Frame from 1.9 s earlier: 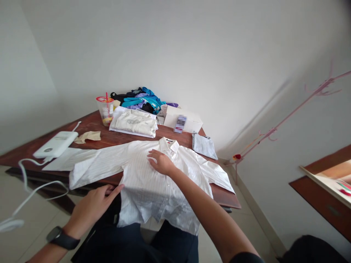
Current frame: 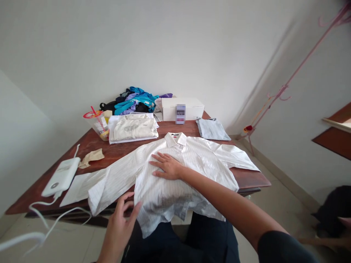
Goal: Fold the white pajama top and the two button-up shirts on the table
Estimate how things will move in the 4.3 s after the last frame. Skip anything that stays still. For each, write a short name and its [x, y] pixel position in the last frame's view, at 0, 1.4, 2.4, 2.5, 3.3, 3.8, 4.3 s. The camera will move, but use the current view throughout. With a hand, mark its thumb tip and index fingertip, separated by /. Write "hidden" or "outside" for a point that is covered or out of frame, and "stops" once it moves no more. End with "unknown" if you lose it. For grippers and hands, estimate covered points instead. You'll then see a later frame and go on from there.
white striped button-up shirt: [178, 178] [185, 170] [186, 167] [187, 167] [185, 169] stops
left hand: [140, 204]/[135, 195] [208, 140]/[204, 142] [208, 140]/[209, 134] [214, 147]/[215, 138] [226, 174]/[230, 171] [229, 161]/[229, 162] [230, 162]/[229, 164]
right hand: [154, 175]/[149, 163] [236, 150]/[246, 154] [246, 144]/[248, 143] [244, 144]/[244, 141] [234, 161]/[232, 164] [236, 160]/[235, 164] [247, 160]/[248, 163]

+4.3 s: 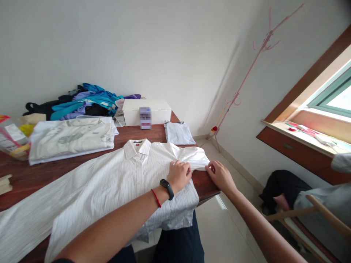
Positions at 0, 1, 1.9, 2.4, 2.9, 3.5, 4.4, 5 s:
white striped button-up shirt: [141, 187] [135, 190] [139, 196] [140, 195] [139, 194] [138, 192] [140, 186] [142, 185]
left hand: [191, 171]/[190, 174] [193, 168]/[192, 172] [115, 167]/[119, 162] [100, 164]/[99, 154] [69, 174]/[73, 174] [131, 160]/[133, 156] [168, 147]/[168, 141] [176, 145]/[175, 145]

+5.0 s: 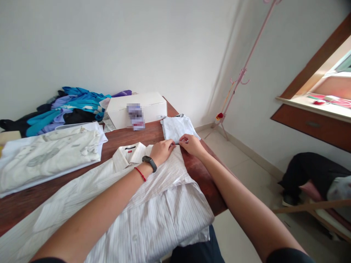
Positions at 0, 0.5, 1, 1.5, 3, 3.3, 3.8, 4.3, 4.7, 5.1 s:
white striped button-up shirt: [140, 201] [137, 205] [140, 205] [143, 203] [136, 211] [136, 215] [138, 218] stops
left hand: [175, 146]/[175, 146] [178, 145]/[174, 145] [176, 145]/[175, 143] [185, 145]/[184, 146] [114, 185]/[116, 170] [101, 192]/[102, 182] [93, 188]/[96, 188] stops
right hand: [180, 143]/[180, 143] [183, 179]/[189, 173] [196, 181]/[194, 184] [195, 179]/[197, 185] [199, 182]/[199, 184] [197, 183]/[198, 185] [196, 182]/[199, 184] [197, 182]/[200, 184] [196, 183]/[199, 185] [193, 180]/[199, 181]

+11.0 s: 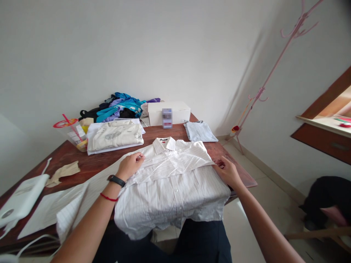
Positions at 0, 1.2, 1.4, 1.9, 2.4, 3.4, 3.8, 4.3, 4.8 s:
left hand: [144, 157]/[143, 160] [144, 158]/[143, 159] [144, 158]/[143, 160] [142, 163]/[143, 156] [137, 166]/[139, 157] unknown
right hand: [214, 165]/[216, 166] [214, 165]/[216, 166] [214, 165]/[216, 166] [208, 169]/[198, 160] [208, 168]/[201, 161] [200, 142]/[201, 145] [201, 142]/[203, 145] [200, 141]/[199, 141] [196, 141]/[201, 144]

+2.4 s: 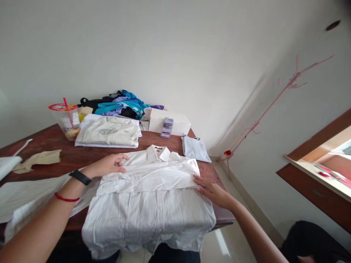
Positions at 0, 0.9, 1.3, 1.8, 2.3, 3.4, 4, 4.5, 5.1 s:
right hand: [198, 189]/[192, 180] [194, 160]/[195, 162] [196, 160]/[197, 163] [194, 158]/[194, 158] [191, 158]/[195, 162] [193, 153]/[193, 158] [193, 156]/[191, 159] stops

